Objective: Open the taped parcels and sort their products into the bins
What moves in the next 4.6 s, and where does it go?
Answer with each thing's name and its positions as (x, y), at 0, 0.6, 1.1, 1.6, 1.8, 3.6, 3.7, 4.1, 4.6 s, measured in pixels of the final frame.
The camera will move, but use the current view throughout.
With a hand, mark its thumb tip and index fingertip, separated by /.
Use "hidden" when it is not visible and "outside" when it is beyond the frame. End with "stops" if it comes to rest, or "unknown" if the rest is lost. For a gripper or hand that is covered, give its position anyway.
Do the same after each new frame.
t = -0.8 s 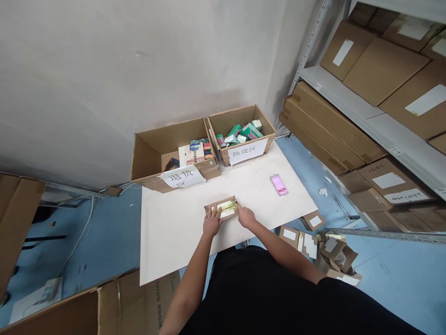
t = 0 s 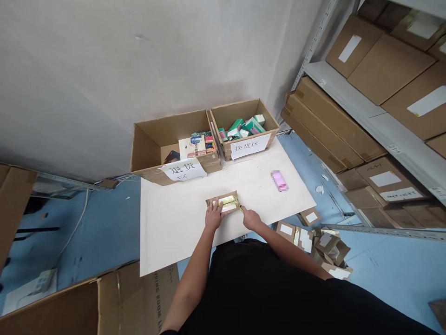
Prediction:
black and yellow utility knife: (242, 207) (240, 204) (242, 209) (238, 195) (237, 190) (239, 199) (240, 200) (246, 204) (237, 196)
left hand: (225, 213)/(222, 202) (225, 212)/(222, 202) (225, 213)/(222, 203) (218, 208)/(216, 197) (216, 214)/(212, 205) (227, 212)/(225, 202) (227, 212)/(225, 203) (227, 212)/(225, 203) (229, 211)/(217, 201)

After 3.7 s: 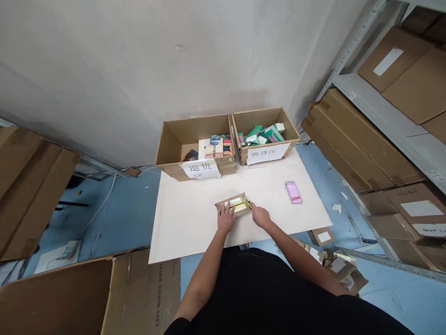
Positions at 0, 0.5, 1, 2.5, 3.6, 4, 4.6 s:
small taped cardboard parcel: (233, 207) (233, 206) (235, 204) (235, 197) (234, 198) (237, 199) (229, 201)
black and yellow utility knife: (250, 205) (256, 210) (248, 201) (241, 205) (235, 200) (248, 210) (245, 197)
left hand: (236, 215)/(235, 205) (236, 215)/(235, 205) (239, 215)/(228, 203) (227, 210)/(221, 199) (237, 207)/(227, 193) (236, 207)/(227, 193) (235, 210)/(223, 202)
right hand: (251, 214)/(249, 204) (258, 216)/(257, 206) (245, 205)/(246, 206) (238, 205)/(238, 202) (236, 208)/(235, 194) (251, 220)/(246, 208) (243, 205)/(248, 193)

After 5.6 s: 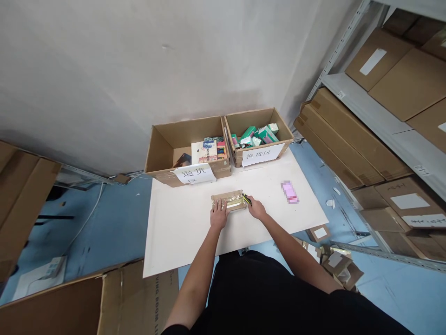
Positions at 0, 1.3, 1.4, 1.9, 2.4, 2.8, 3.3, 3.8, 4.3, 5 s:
small taped cardboard parcel: (229, 202) (231, 206) (232, 207) (229, 209) (232, 207) (232, 207) (232, 207) (224, 208) (227, 211) (227, 212)
black and yellow utility knife: (247, 200) (241, 185) (241, 185) (248, 196) (252, 201) (250, 202) (252, 207) (265, 213) stops
left hand: (228, 210)/(226, 201) (226, 223)/(228, 216) (226, 222)/(230, 212) (233, 222)/(232, 208) (233, 218)/(234, 207) (234, 216)/(233, 206) (234, 215)/(233, 206) (226, 213)/(223, 208) (224, 213)/(218, 203) (221, 215)/(218, 210)
right hand: (250, 205)/(247, 197) (235, 194)/(243, 183) (237, 193)/(244, 182) (242, 205)/(250, 193) (254, 205)/(251, 196) (253, 208)/(249, 200) (257, 215)/(252, 207) (268, 212)/(268, 213) (234, 209)/(241, 202) unknown

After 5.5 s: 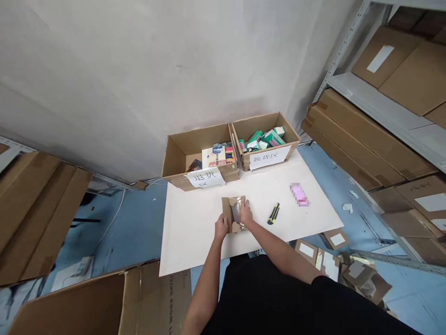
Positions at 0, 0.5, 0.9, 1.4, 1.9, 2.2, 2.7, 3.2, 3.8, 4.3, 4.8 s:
small taped cardboard parcel: (235, 214) (239, 213) (236, 214) (239, 214) (236, 214) (234, 217) (233, 209) (235, 208) (236, 211) (228, 207) (197, 218)
flat peach-colored product packet: hidden (236, 217) (236, 217) (236, 217) (236, 217) (236, 217) (226, 211) (230, 212) (234, 211) (232, 200) (236, 213)
translucent bubble wrap sheet: (236, 213) (236, 213) (236, 213) (236, 213) (236, 213) (236, 213) (224, 211) (228, 213) (232, 211) (229, 200) (236, 213)
left hand: (225, 218)/(228, 216) (227, 218)/(226, 215) (227, 218)/(226, 209) (239, 228)/(239, 231) (239, 232)/(239, 232) (234, 235)/(237, 235) (232, 229)/(235, 229) (233, 227)/(237, 226) (236, 228)/(238, 231) (228, 224)/(231, 226) (195, 240)/(198, 230)
right hand: (236, 214)/(243, 196) (246, 212)/(246, 196) (242, 215)/(249, 198) (255, 215)/(253, 203) (243, 209)/(236, 199) (236, 204)/(231, 195) (232, 218)/(228, 207) (235, 217)/(233, 204) (236, 213)/(234, 202) (239, 211)/(230, 197) (249, 214)/(248, 203)

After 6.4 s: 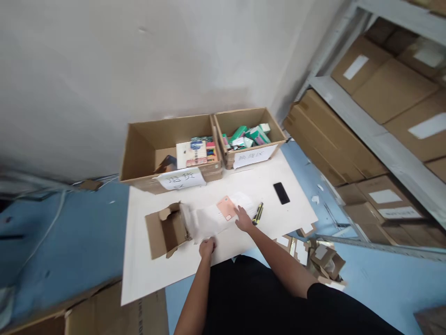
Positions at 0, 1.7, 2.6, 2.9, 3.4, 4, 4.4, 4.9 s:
flat peach-colored product packet: (226, 207) (232, 205) (220, 189) (223, 189) (215, 182) (204, 156) stops
translucent bubble wrap sheet: (213, 217) (214, 220) (214, 220) (214, 220) (214, 220) (214, 220) (220, 216) (229, 216)
left hand: (214, 235)/(214, 242) (231, 211)/(229, 208) (227, 206)/(224, 195) (222, 208)/(214, 195) (213, 204)/(207, 189) (184, 159)/(177, 152) (211, 225)/(207, 217) (232, 232)/(230, 218)
right hand: (238, 220)/(235, 207) (236, 218)/(232, 206) (233, 206)/(230, 193) (237, 205)/(234, 192) (228, 195)/(227, 180) (215, 152)/(217, 144) (238, 204)/(238, 196) (231, 221)/(229, 217)

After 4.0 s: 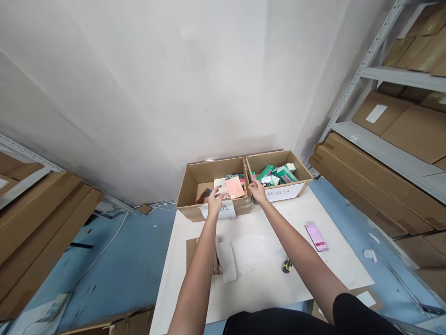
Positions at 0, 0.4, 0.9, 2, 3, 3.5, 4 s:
small taped cardboard parcel: (194, 253) (194, 253) (194, 253) (226, 264) outside outside outside
translucent bubble wrap sheet: (245, 255) (248, 252) (257, 255) (225, 264) outside hidden hidden
left hand: (224, 192)/(219, 186) (239, 261)/(235, 250) (261, 273)/(258, 257) (217, 296)/(219, 290) outside outside outside
right hand: (248, 187)/(249, 180) (267, 241)/(266, 232) (259, 259)/(257, 255) (217, 282)/(219, 273) outside outside outside/(342, 327)

